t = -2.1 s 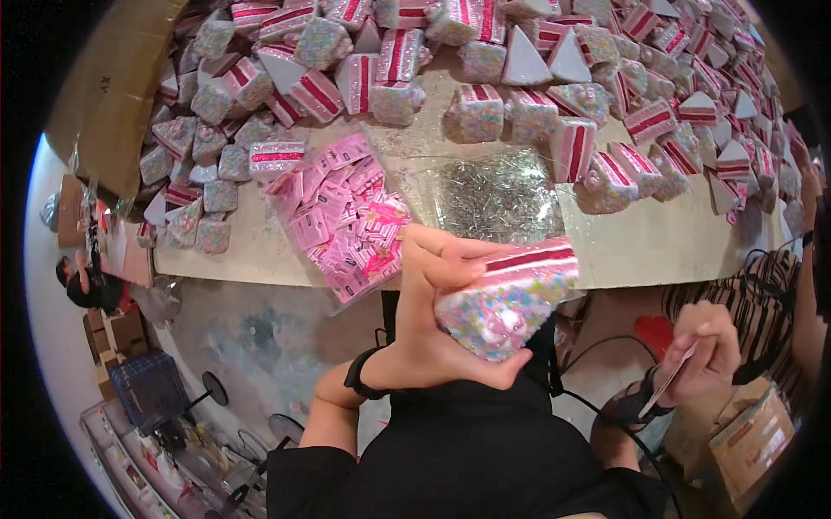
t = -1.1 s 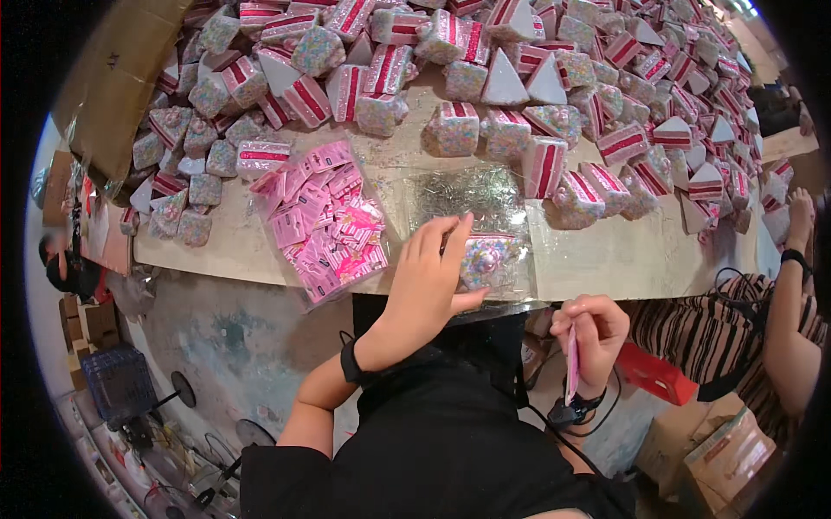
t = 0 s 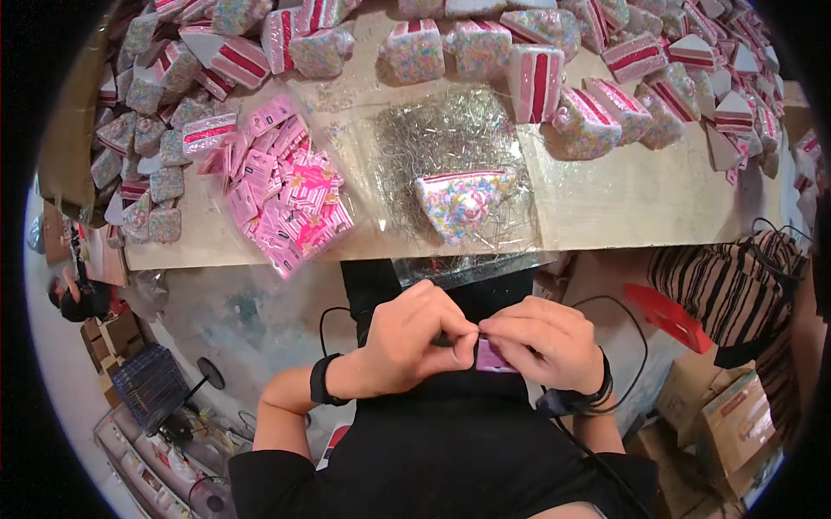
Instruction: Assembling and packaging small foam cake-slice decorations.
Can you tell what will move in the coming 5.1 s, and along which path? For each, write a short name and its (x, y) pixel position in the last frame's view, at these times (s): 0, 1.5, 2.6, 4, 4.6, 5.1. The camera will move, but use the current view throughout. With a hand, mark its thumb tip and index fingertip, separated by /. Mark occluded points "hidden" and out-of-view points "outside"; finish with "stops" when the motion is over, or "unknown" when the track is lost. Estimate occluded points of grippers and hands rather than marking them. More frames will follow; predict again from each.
foam cake slice with sprinkles: (464, 202) (466, 205) (472, 203) (691, 198) (687, 167) (687, 167)
pink paper hang tag: (493, 356) (483, 250) (486, 245) (658, 329) (574, 377) (465, 356)
left hand: (472, 331)/(465, 327) (465, 249)/(442, 183) (469, 248)/(451, 181) (662, 201)/(697, 177) (582, 347)/(629, 335) (403, 328)/(409, 326)
right hand: (493, 342)/(490, 321) (504, 228)/(506, 219) (505, 226)/(503, 210) (694, 316)/(696, 314) (589, 339)/(592, 335) (432, 333)/(431, 324)

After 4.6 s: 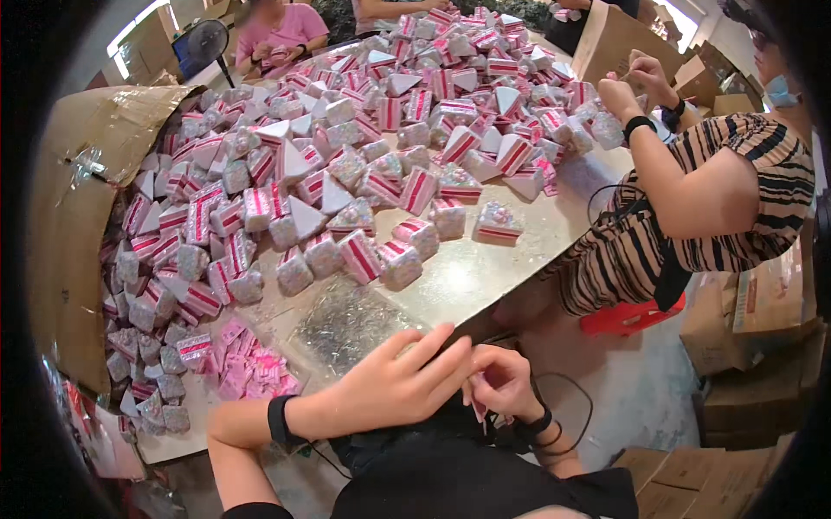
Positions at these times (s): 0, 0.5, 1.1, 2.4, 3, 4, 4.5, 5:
foam cake slice with sprinkles: (151, 409) (151, 409) (151, 409) (280, 368) (289, 372) (320, 368) (352, 376) (349, 297)
pink paper hang tag: (479, 407) (391, 428) (354, 390) (361, 378) (357, 383) hidden hidden hidden
left hand: (440, 379)/(460, 354) (350, 429)/(345, 420) (195, 402)/(169, 389) (335, 375)/(278, 348) (347, 377)/(292, 347) (350, 371)/(317, 338) (376, 386)/(350, 352) (355, 369)/(324, 332)
right hand: (471, 378)/(466, 374) (366, 423)/(361, 417) (341, 386)/(333, 378) (344, 369)/(332, 366) (337, 376)/(325, 370) (358, 382)/(344, 372) (363, 386)/(378, 372) (388, 294)/(400, 290)

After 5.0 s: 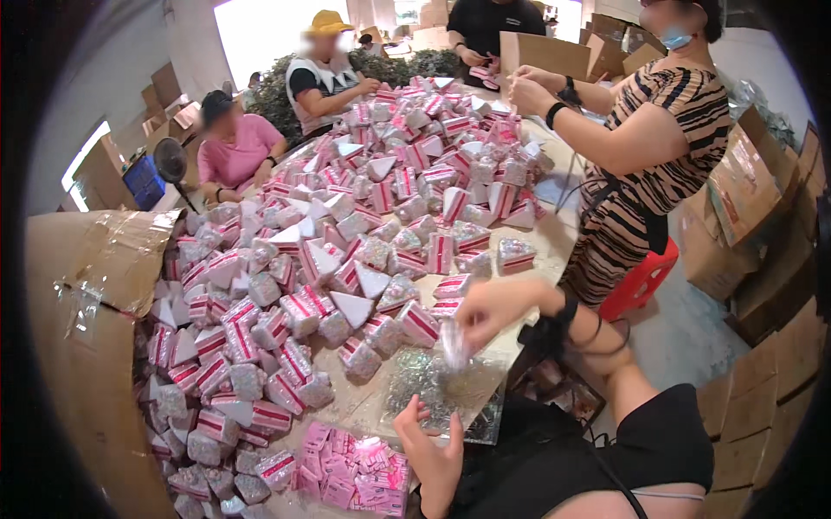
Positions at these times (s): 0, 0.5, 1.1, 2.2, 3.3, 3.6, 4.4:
foam cake slice with sprinkles: (448, 314) (456, 312) (479, 320) (464, 413) stops
pink paper hang tag: hidden hidden hidden hidden (427, 432) (450, 436) (496, 428)
left hand: (461, 416)/(420, 396) (459, 428)/(449, 419) (464, 421)/(462, 408) (369, 469)/(353, 456) (414, 445)/(398, 433) (432, 443)/(420, 432) (486, 436)/(464, 431)
right hand: (473, 336)/(478, 330) (449, 287)/(443, 265) (492, 327)/(472, 305) (456, 376)/(449, 369) (471, 371)/(467, 359) (476, 410)/(470, 392) (478, 417)/(483, 401)

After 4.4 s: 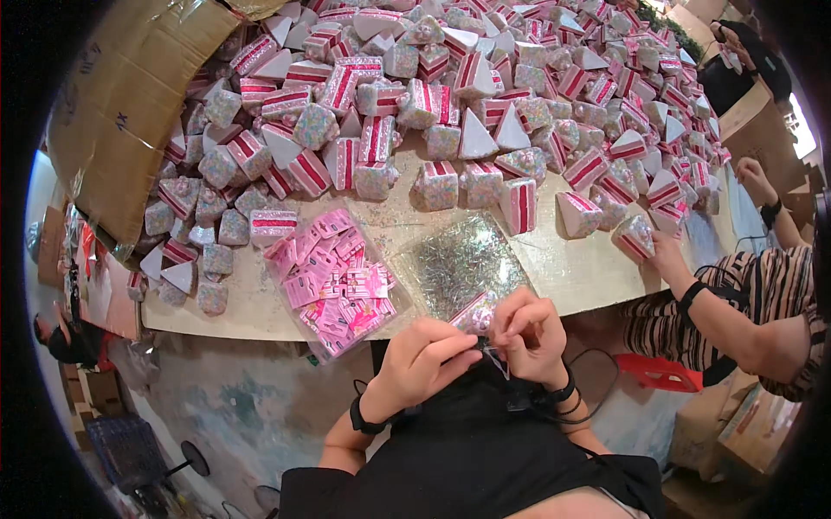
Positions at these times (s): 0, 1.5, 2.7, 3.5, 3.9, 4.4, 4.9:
pink paper hang tag: (496, 359) hidden (532, 340) (520, 340) hidden hidden hidden
left hand: (477, 356)/(469, 335) (478, 361)/(477, 350) (487, 336)/(462, 300) (484, 333)/(456, 303) (474, 332)/(462, 306) stops
right hand: (495, 335)/(512, 325) (497, 365)/(489, 347) (511, 329)/(514, 324) (497, 328)/(501, 322) (496, 335)/(499, 323) (497, 353)/(503, 333) (491, 335)/(495, 332)

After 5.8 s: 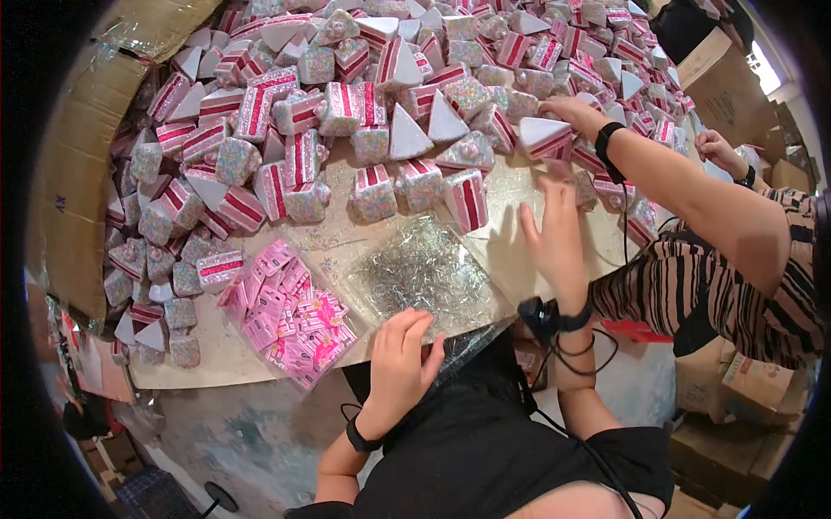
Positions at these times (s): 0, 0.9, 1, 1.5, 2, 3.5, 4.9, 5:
foam cake slice with sprinkles: (545, 139) (543, 158) stops
foam cake slice with sprinkles: (221, 270) (221, 270) (221, 270) (221, 270) (221, 270) (398, 314) (442, 284) (442, 284)
pink paper hang tag: (558, 169) (546, 189) stops
left hand: (435, 339)/(427, 316) (438, 331)/(437, 309) (438, 332)/(436, 309) (436, 329)/(432, 316) (435, 357)/(432, 338) (364, 314)/(362, 294) (269, 311)/(257, 302) (264, 310)/(255, 301)
right hand: (530, 203)/(538, 188) (467, 307)/(462, 297) (467, 306)/(461, 296) (450, 330)/(444, 318) (465, 311)/(456, 306) (461, 307)/(458, 295) (492, 290)/(477, 277) (494, 291)/(476, 279)

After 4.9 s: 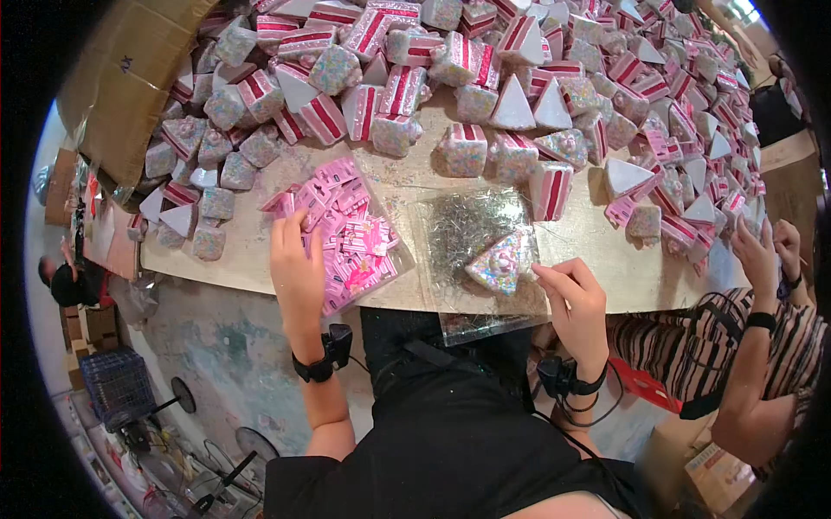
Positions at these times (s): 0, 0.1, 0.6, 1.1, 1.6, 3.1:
pink paper hang tag: hidden hidden (286, 248) (486, 298) hidden (498, 333)
left hand: (317, 228)/(307, 216) (312, 226)/(306, 215) (291, 226)/(285, 214) (492, 288)/(493, 268) (496, 322)/(494, 322) (476, 329)/(484, 316)
right hand: (545, 285)/(537, 267) (546, 287)/(536, 269) (545, 270)/(544, 255) (497, 291)/(499, 279) (485, 316)/(494, 311) (499, 301)/(499, 294)

